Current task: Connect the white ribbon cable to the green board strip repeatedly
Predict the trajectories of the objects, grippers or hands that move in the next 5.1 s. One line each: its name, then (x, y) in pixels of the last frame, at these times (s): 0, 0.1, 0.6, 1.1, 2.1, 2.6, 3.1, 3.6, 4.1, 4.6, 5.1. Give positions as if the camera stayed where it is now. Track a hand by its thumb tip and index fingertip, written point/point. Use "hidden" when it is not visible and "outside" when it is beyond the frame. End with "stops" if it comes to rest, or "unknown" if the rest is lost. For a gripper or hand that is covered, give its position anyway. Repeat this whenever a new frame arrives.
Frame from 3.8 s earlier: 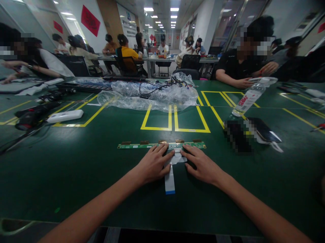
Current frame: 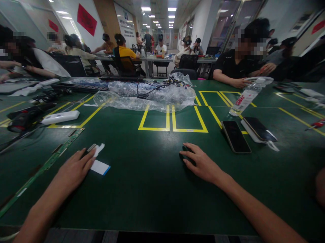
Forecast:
long green circuit board strip: (50, 163) (50, 163) (50, 163) (50, 163) (50, 163) (51, 161) (87, 168) (150, 145) (153, 144) stops
white ribbon cable with blue tip: (95, 162) (114, 164) (167, 164) (166, 165) (165, 166) (165, 166) (165, 166) (165, 171) (163, 169) stops
left hand: (92, 157)/(95, 149) (112, 160)/(115, 149) (164, 161)/(177, 151) (165, 161)/(176, 153) (154, 156)/(158, 145) (84, 154)/(74, 151) (109, 174)/(110, 159) (163, 160)/(167, 148) (169, 164)/(171, 147) (167, 163)/(171, 152) (166, 163)/(170, 153)
right hand: (185, 161)/(179, 153) (185, 161)/(179, 153) (185, 162)/(179, 150) (183, 163)/(177, 150) (184, 162)/(178, 150) (184, 162)/(177, 150) (183, 163)/(177, 150) (182, 167)/(175, 152) (179, 169)/(174, 152) (179, 168)/(174, 151) (180, 165)/(175, 151)

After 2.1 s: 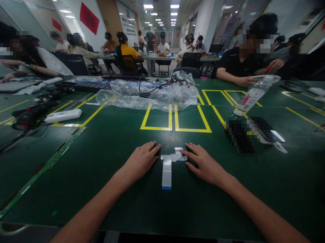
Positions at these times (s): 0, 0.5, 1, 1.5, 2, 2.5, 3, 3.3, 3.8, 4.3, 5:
long green circuit board strip: (51, 161) (52, 160) (88, 168) (153, 145) (156, 144) stops
left hand: (156, 157)/(160, 145) (86, 153)/(76, 149) (111, 174)/(111, 158) (166, 160)/(170, 148) (173, 165)/(174, 147) (170, 163)/(174, 153) (169, 164)/(173, 153) (169, 164)/(173, 153) (167, 163)/(173, 153) (167, 160)/(173, 151) (168, 161)/(174, 150)
right hand: (187, 163)/(181, 150) (187, 163)/(180, 150) (186, 164)/(180, 151) (185, 168)/(178, 153) (182, 170)/(177, 152) (182, 169)/(177, 152) (183, 166)/(178, 152) stops

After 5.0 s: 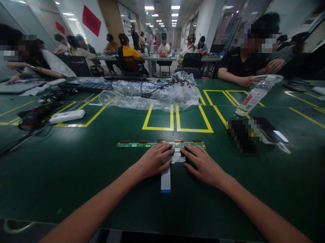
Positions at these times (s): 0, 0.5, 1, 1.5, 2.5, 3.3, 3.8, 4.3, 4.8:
long green circuit board strip: (161, 145) (161, 145) (160, 148) (154, 153) hidden (52, 163) stops
white ribbon cable with blue tip: (167, 169) (166, 169) (167, 171) (166, 176) hidden (155, 168) (171, 169) stops
right hand: (186, 164)/(180, 150) (186, 165)/(180, 151) (186, 168)/(180, 152) (184, 171)/(178, 154) (188, 168)/(181, 157) (189, 166)/(182, 155) stops

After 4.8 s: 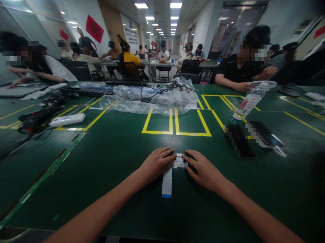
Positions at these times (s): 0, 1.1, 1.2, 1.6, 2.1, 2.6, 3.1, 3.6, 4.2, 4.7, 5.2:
long green circuit board strip: (52, 167) hidden hidden (129, 160) (162, 151) (161, 151) (160, 152) (159, 153) (159, 152) (160, 152) (157, 155)
white ribbon cable with blue tip: (168, 173) (168, 173) (168, 173) (169, 178) (169, 177) (167, 176) (167, 176) (167, 176) (166, 175) (167, 176) (167, 180)

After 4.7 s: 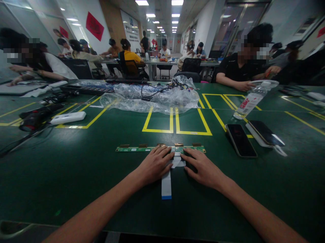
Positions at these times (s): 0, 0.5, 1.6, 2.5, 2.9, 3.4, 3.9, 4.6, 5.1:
long green circuit board strip: (160, 150) (158, 152) (58, 164) (61, 160) stops
white ribbon cable with blue tip: (167, 173) (167, 177) (84, 163) (98, 166) (157, 173) (168, 170) stops
left hand: (172, 165)/(175, 154) (170, 167)/(176, 155) (78, 157)/(75, 153) (97, 159)/(99, 149) (157, 164)/(166, 155) (169, 162)/(176, 156) (172, 168)/(178, 156) (172, 169)/(178, 156) (123, 149)/(120, 141)

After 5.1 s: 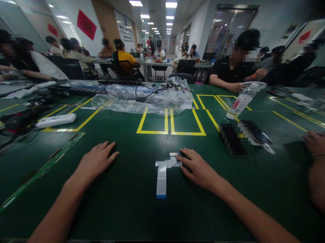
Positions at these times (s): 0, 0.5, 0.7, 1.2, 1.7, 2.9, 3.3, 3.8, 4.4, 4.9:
long green circuit board strip: (49, 165) (61, 171) (94, 167) (155, 150) stops
left hand: (116, 152)/(113, 144) (89, 177)/(87, 163) (116, 174)/(116, 157) (171, 170)/(170, 149) (170, 169)/(170, 150) (166, 169)/(169, 157) (166, 169)/(170, 157) (165, 168)/(170, 157) (166, 167)/(169, 157) (165, 165)/(170, 156)
right hand: (183, 168)/(175, 156) (183, 168)/(175, 156) (182, 170)/(175, 157) (181, 171)/(174, 158) (178, 172)/(172, 156) (180, 170)/(174, 156) stops

